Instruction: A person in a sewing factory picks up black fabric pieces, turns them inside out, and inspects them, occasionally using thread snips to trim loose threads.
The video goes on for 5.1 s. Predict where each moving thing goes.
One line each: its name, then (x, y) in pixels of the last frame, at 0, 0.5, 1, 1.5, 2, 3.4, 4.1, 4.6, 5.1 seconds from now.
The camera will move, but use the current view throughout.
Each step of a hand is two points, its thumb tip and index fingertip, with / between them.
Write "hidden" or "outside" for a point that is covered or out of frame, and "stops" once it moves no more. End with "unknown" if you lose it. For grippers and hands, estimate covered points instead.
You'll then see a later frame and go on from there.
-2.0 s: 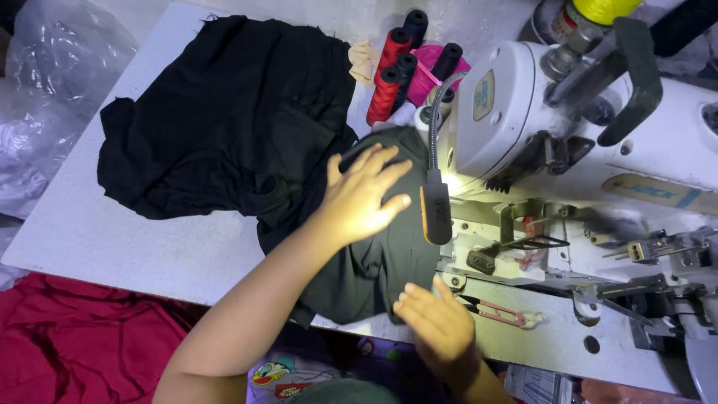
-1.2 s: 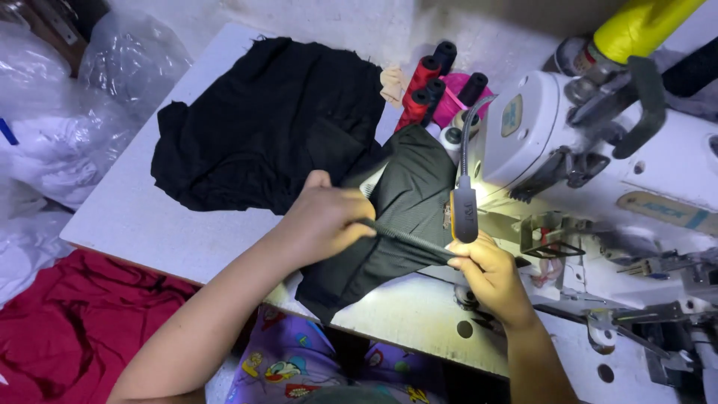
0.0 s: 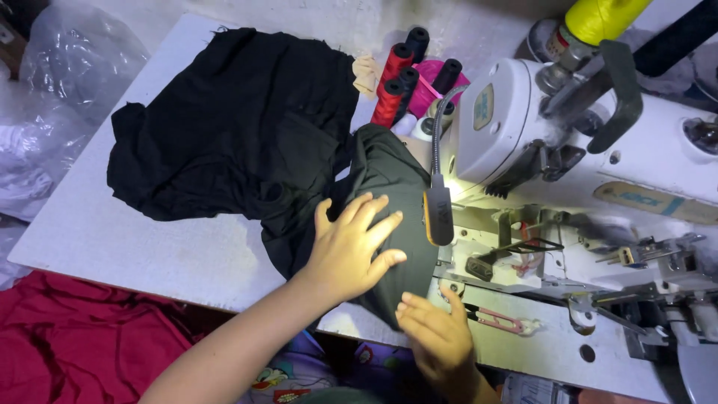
black garment with large white graphic: (365, 224) (354, 231) (352, 234) (352, 236) (354, 259) (359, 232) (343, 242) (359, 283) (347, 250)
left hand: (403, 254)/(399, 217) (316, 198)/(320, 196) (304, 188)/(339, 186) (309, 193)/(349, 213) (366, 391)/(386, 394) (354, 219)/(376, 206) (267, 233)/(264, 195) (340, 228)/(355, 197) (416, 254)/(420, 218)
right hand: (416, 328)/(398, 319) (432, 271)/(424, 273) (434, 234)/(419, 224) (430, 234)/(419, 227) (411, 352)/(394, 337) (429, 280)/(414, 279) (415, 257)/(413, 271) (382, 395)/(373, 398) (398, 365)/(387, 357)

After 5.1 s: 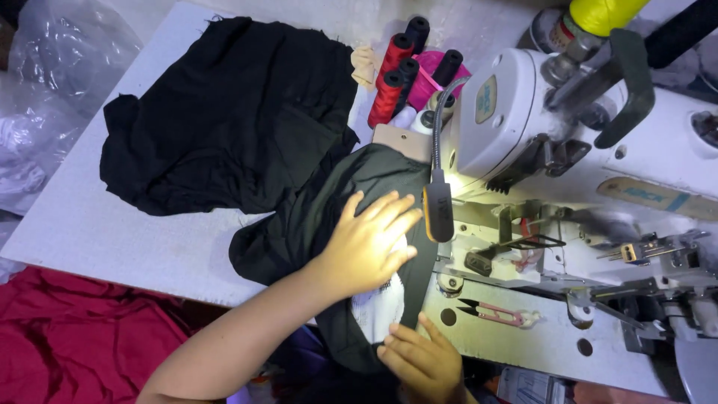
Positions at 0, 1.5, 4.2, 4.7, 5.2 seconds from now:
black garment with large white graphic: (342, 247) (354, 229) (341, 214) stops
left hand: (412, 251)/(417, 214) (334, 288)/(335, 270) (404, 193)/(411, 176) (404, 189)/(416, 170) (398, 170)/(394, 162)
right hand: (393, 363)/(382, 355) (419, 263)/(415, 266) unknown

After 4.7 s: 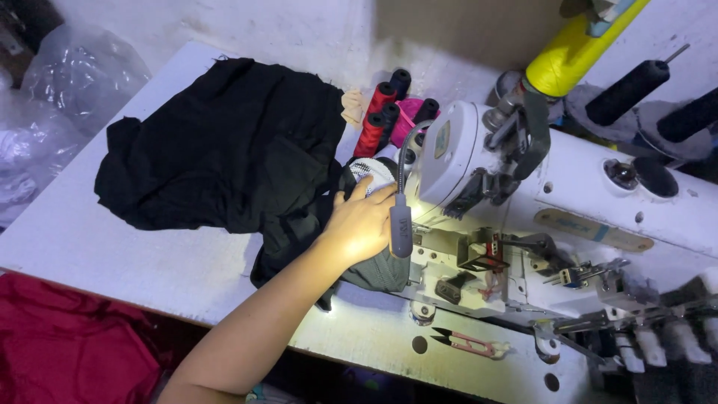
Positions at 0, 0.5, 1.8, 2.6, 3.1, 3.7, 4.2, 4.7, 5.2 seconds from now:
black garment with large white graphic: (331, 236) (332, 237) (286, 267) (286, 282) outside (20, 370) stops
black garment with white logo: hidden hidden hidden hidden hidden (246, 170) (241, 263) (305, 292) (310, 304)
pink thread snips: (471, 345) (471, 345) (391, 279) (478, 342) stops
left hand: (389, 218)/(401, 201) (385, 201)/(382, 193) (346, 314)/(345, 302) (140, 280)/(141, 273) outside outside (168, 244)/(185, 219) (320, 252)/(352, 231) (306, 312)/(300, 314)

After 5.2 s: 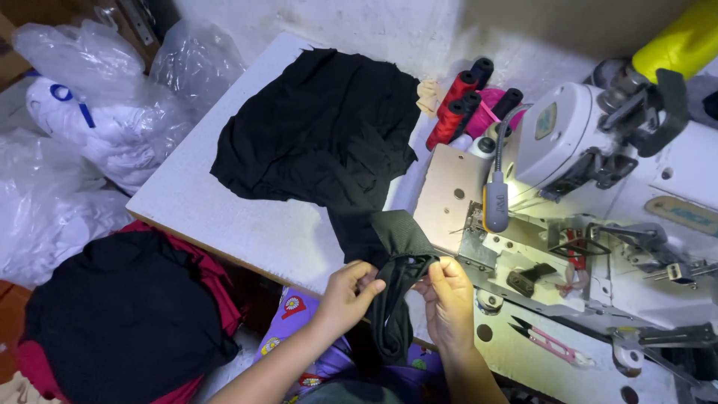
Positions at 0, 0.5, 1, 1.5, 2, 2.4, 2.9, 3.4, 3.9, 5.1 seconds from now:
black garment with white logo: (387, 275) (393, 295) (331, 236) (393, 249) (412, 239) (412, 242) (410, 242) (411, 230) (416, 233) (414, 219)
left hand: (382, 282)/(377, 284) (366, 278)/(371, 271) (434, 171)/(440, 165) (463, 206)/(461, 200) (489, 181)/(490, 195) (493, 179)/(488, 190) (491, 186)/(488, 191) (491, 154)/(487, 162) (449, 243)/(425, 240) (446, 188)/(446, 190)
right hand: (435, 264)/(428, 271) (453, 308)/(465, 282) (413, 289)/(426, 271) (453, 290)/(443, 280) (481, 306)/(467, 293) (486, 298)/(468, 287) (479, 312)/(461, 293) (484, 282)/(469, 272) (473, 268)/(473, 271) (468, 262)/(472, 265)

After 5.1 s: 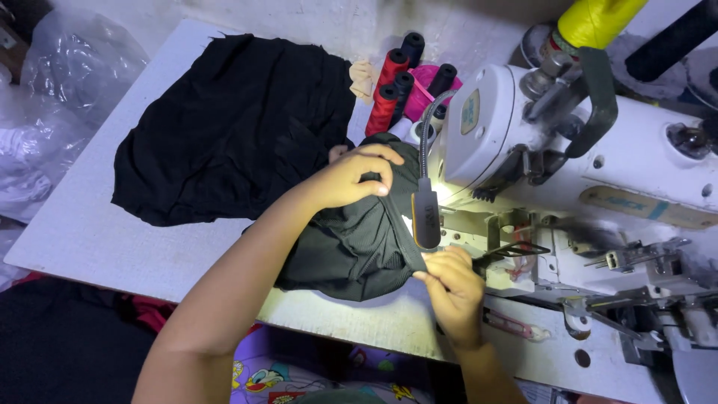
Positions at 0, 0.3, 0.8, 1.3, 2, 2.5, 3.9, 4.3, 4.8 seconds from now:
black garment with white logo: (353, 230) (348, 238) (357, 233) (356, 222) (363, 255) (362, 222) (367, 240) (356, 228) (364, 259)
left hand: (384, 190)/(385, 192) (397, 308)/(392, 299) (340, 235)/(350, 261) (351, 253)/(346, 234) (342, 267)/(351, 271) (357, 223)/(378, 213) (404, 241)/(408, 211) (385, 213)/(386, 214) (380, 293)/(391, 282)
right hand: (415, 271)/(419, 273) (420, 328)/(406, 322) (426, 310)/(414, 302) (418, 268)/(418, 266) (408, 357)/(411, 353) (420, 291)/(417, 288) (417, 311)/(414, 311) (420, 275)/(423, 275) (415, 349)/(414, 347)

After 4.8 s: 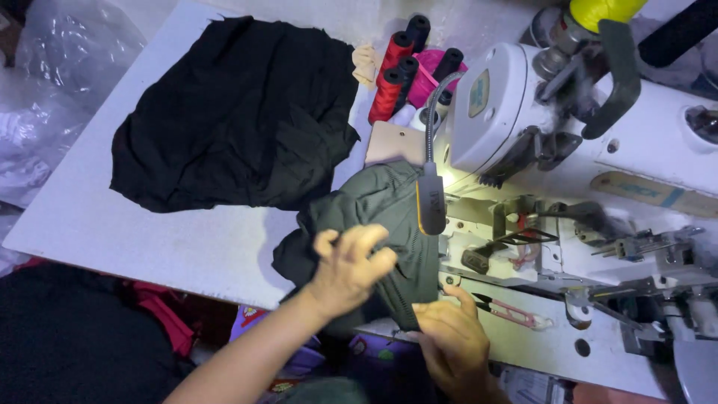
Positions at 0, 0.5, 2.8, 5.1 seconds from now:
black garment with white logo: (365, 241) (366, 227) (341, 218) (17, 388)
left hand: (381, 276)/(391, 265) (371, 229)/(388, 243) (408, 169)/(405, 161) (294, 290)/(284, 289)
right hand: (415, 331)/(414, 329) (426, 306)/(417, 301) (559, 349)/(561, 354) unknown

